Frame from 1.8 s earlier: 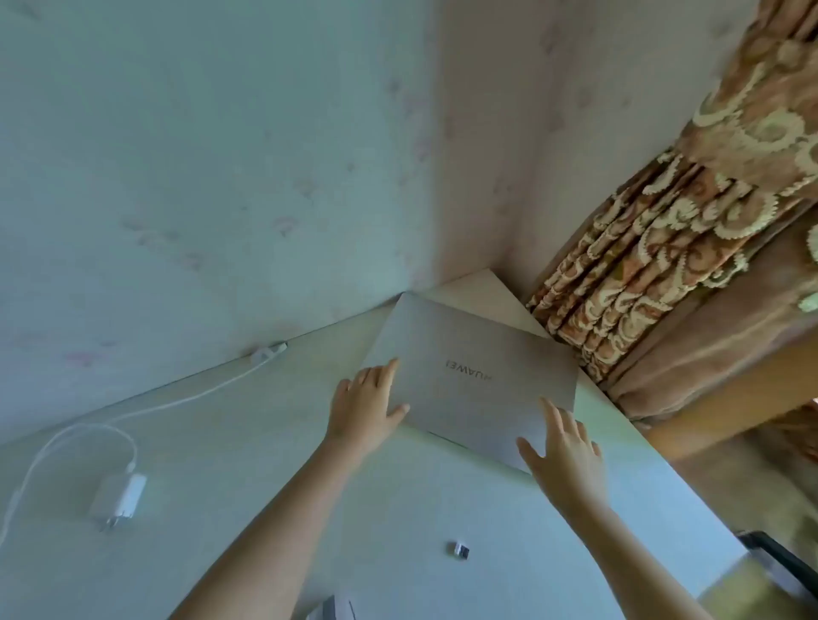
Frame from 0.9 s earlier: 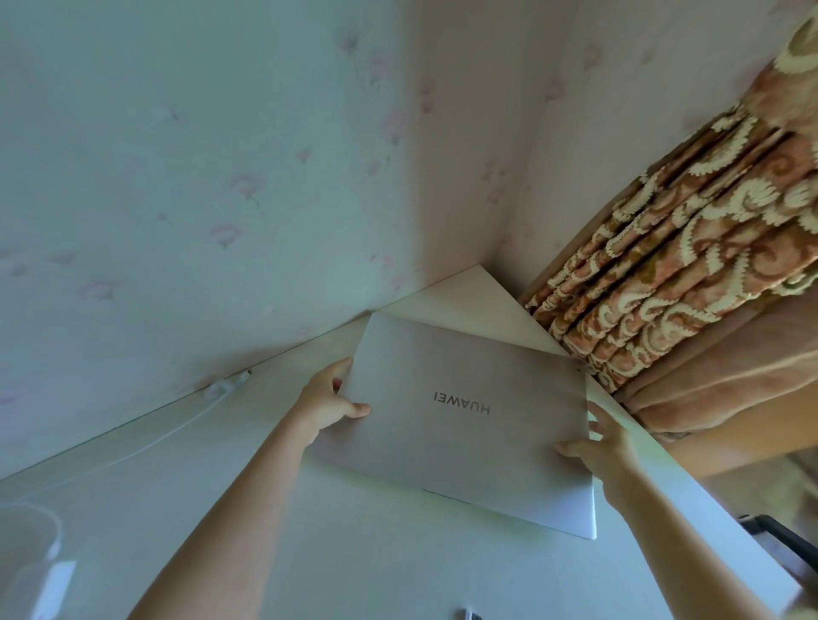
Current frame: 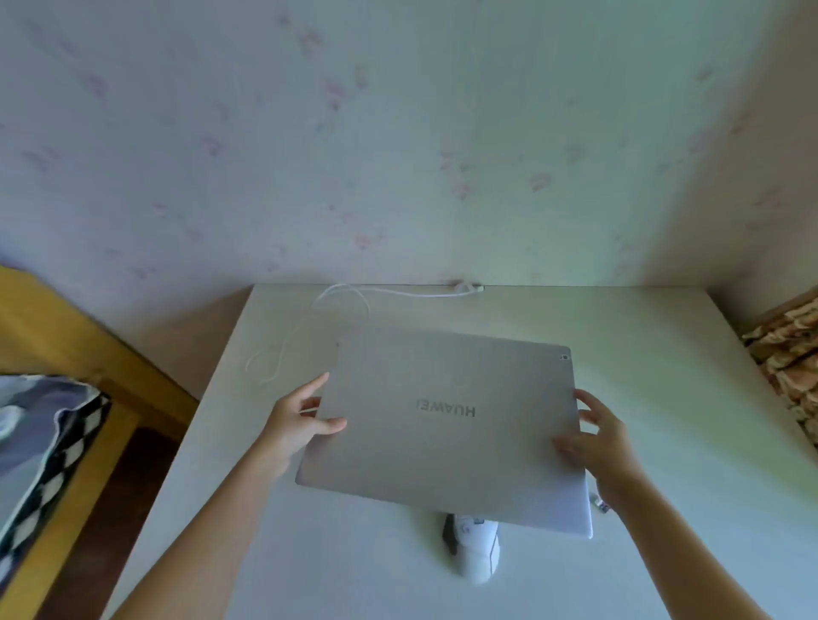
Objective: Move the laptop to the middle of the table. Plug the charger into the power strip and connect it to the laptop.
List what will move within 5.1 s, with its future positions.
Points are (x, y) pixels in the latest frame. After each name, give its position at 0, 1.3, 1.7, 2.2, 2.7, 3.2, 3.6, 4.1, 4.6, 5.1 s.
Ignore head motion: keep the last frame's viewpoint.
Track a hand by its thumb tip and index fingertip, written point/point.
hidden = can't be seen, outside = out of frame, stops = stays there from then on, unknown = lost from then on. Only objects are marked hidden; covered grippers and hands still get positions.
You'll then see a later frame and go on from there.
silver Huawei laptop: (447, 422) (340, 514) (341, 513) (348, 508) (348, 508) (348, 508) (348, 508) (348, 508) (348, 508) hidden
white charger with cable: (358, 304) (358, 304) (358, 304) (358, 304) (358, 304) (358, 304) (358, 330) (337, 344) (203, 377) outside
left hand: (344, 432)/(330, 379) (178, 555)/(175, 499) (201, 550)/(190, 475) (235, 580)/(209, 469) (298, 553)/(302, 462) (338, 398)/(329, 355) (361, 350)/(371, 330) (341, 334)/(360, 326) (180, 373)/(199, 348) outside
right hand: (563, 448)/(565, 397) (386, 536)/(429, 494) (373, 551)/(413, 495) (357, 550)/(406, 500) (380, 538)/(409, 487) (357, 505)/(367, 455) (365, 426)/(378, 380) (333, 366)/(354, 324) (202, 399)/(202, 367) outside

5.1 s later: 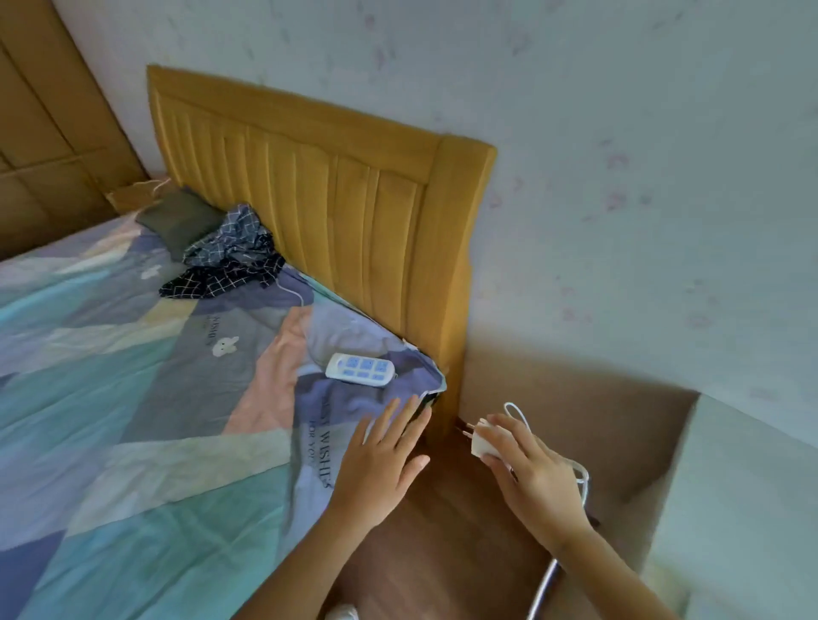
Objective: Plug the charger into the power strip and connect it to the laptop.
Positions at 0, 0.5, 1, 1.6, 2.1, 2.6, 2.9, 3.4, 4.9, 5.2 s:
white charger with cable: (489, 440) (389, 377) (378, 377) (375, 374) (393, 400) (399, 400) (396, 398) (397, 403) (387, 387) (400, 393)
left hand: (426, 455)/(424, 411) (357, 391)/(360, 373) (368, 391)/(374, 370) (364, 395)/(368, 366) (363, 394)/(364, 367) (361, 403)/(364, 369) (362, 404)/(365, 369) (361, 406)/(364, 370) (391, 458)/(396, 465) (481, 463)/(498, 456)
right hand: (490, 452)/(481, 430) (392, 389)/(386, 375) (380, 375)/(379, 370) (377, 375)/(381, 373) (373, 383)/(378, 377) (372, 396)/(374, 383) (371, 394)/(369, 382) (372, 385)/(377, 382) (418, 465)/(435, 438) (472, 479)/(495, 456)

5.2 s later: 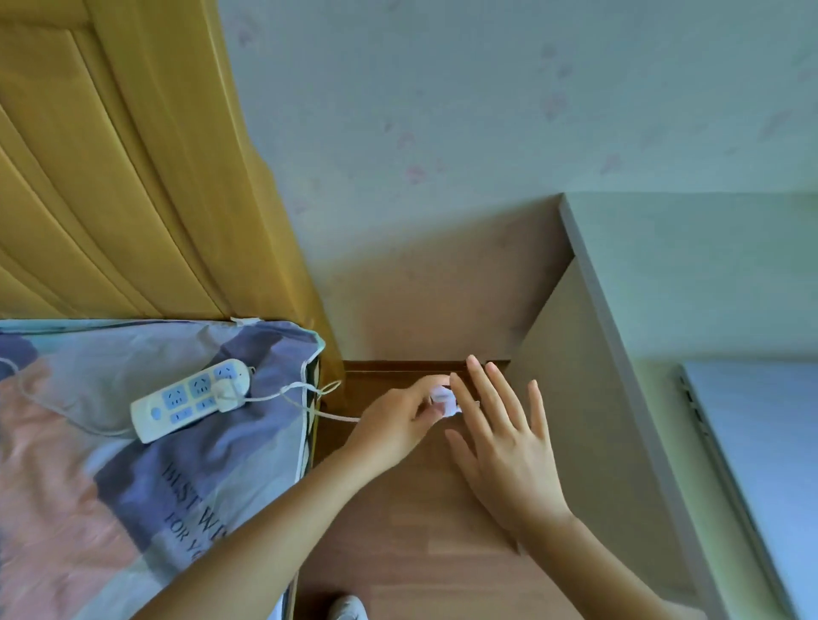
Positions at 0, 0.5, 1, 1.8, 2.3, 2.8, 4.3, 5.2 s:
white charger with cable: (288, 392) (396, 424) (427, 428) (442, 423) (441, 429) (431, 429) (427, 434) (393, 431)
left hand: (448, 399)/(456, 376) (650, 370)/(653, 420) (680, 375)/(682, 410) (678, 393)/(673, 424) (685, 393)/(693, 416) (699, 396)/(690, 392) (639, 326)/(643, 301) (658, 389)/(662, 391)
right hand: (455, 426)/(460, 380) (705, 413)/(709, 368) (722, 392)/(709, 351) (684, 344)/(696, 374) (688, 342)/(699, 374) (689, 341)/(685, 365) (659, 374)/(657, 365) (693, 342)/(713, 381)

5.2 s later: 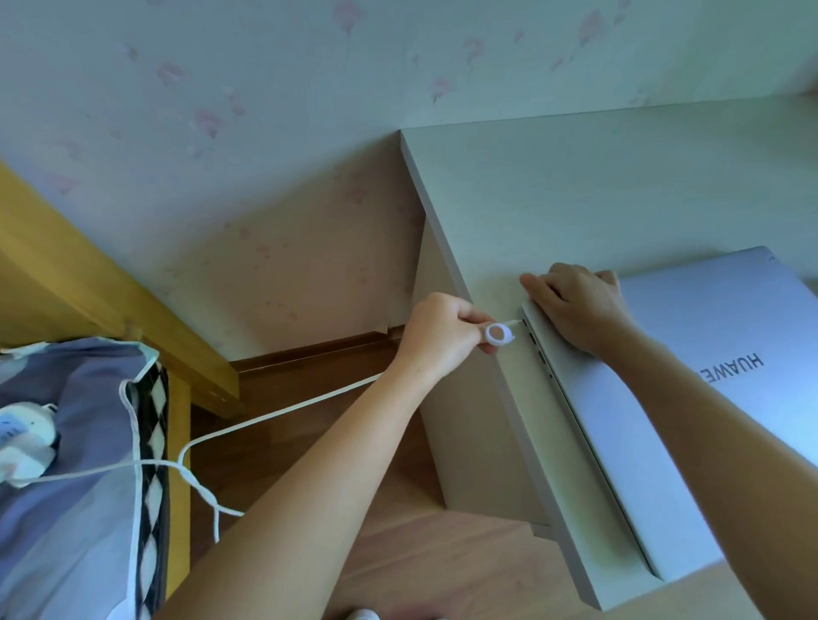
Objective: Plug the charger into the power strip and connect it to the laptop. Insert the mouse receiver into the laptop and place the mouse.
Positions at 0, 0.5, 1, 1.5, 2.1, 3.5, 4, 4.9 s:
white charger with cable: (185, 460) (197, 445) (196, 441) (200, 439) (199, 437) (208, 431) (208, 430) (382, 364)
left hand: (498, 332)/(503, 332) (501, 321)/(499, 312) (505, 326)/(507, 314) (503, 320)/(504, 311) (503, 322)/(506, 318) (507, 317)/(506, 317) (509, 312)/(504, 321) (677, 355)/(636, 321)
right hand: (529, 274)/(552, 311) (534, 272)/(559, 303) (539, 263)/(563, 293) (540, 262)/(563, 292) (537, 266)/(557, 293) (538, 269)/(561, 290) (527, 272)/(529, 296) (719, 349)/(689, 308)

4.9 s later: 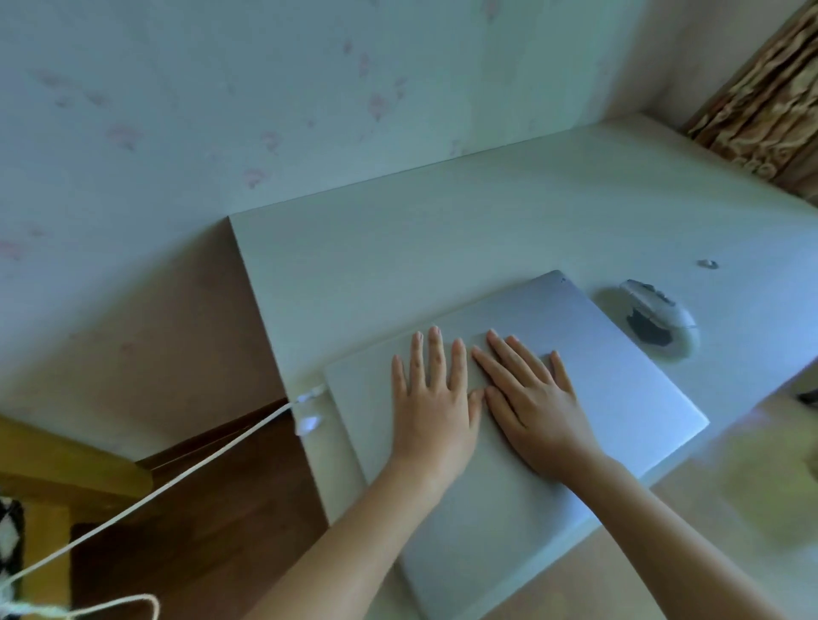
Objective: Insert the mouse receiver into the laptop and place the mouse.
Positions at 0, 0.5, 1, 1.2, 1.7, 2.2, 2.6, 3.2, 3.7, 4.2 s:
small USB mouse receiver: (709, 265) (709, 265) (702, 263) (703, 257) (625, 299) (612, 303) (603, 280) hidden hidden hidden
white wireless mouse: (661, 318) (661, 318) (661, 318) (661, 318) (661, 318) (661, 318) (661, 318) (661, 318) (677, 286) (655, 293)
left hand: (473, 393)/(449, 363) (594, 319)/(565, 279) (610, 286)/(583, 262) (607, 280)/(580, 264) (581, 282)/(566, 270) (563, 258)/(554, 281) (565, 241)/(573, 273) (561, 252)/(555, 280) (593, 306)/(570, 277) (680, 289)/(634, 235)
right hand: (491, 386)/(476, 347) (616, 335)/(605, 304) (720, 271)/(701, 262) (710, 255)/(704, 243) (632, 292)/(626, 281) (616, 299)/(621, 290) (612, 276)/(615, 268) (597, 323)/(583, 292) (665, 310)/(667, 279) (662, 265)/(651, 252)

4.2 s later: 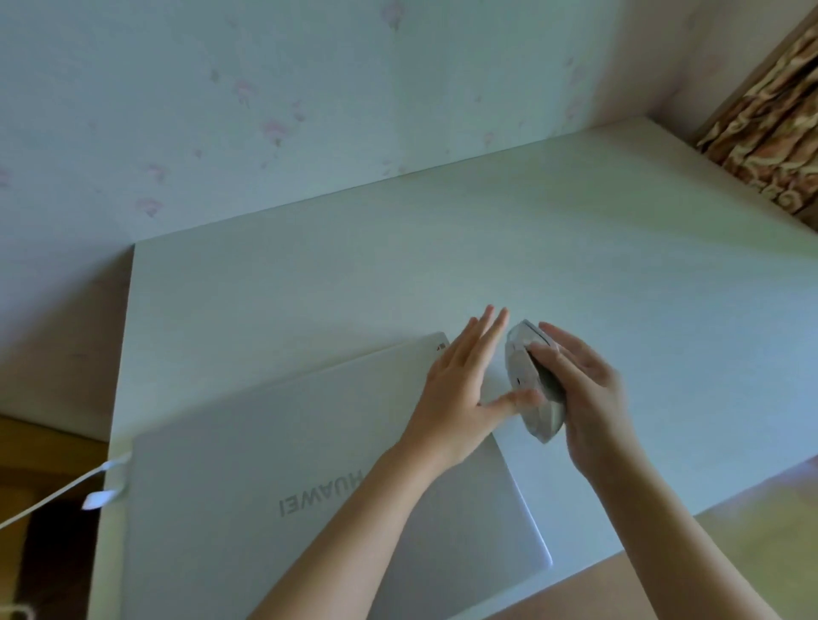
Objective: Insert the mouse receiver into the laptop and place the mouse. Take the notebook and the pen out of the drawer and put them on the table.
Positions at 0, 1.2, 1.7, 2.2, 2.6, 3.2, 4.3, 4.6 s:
white wireless mouse: (534, 380) (507, 388) (511, 393) (511, 393) (511, 393) hidden hidden hidden
left hand: (540, 388)/(506, 308) (465, 402)/(440, 358) (450, 420)/(431, 387) outside/(467, 532) unknown
right hand: (538, 348)/(536, 328) (492, 403)/(497, 380) (496, 419)/(498, 376) outside unknown

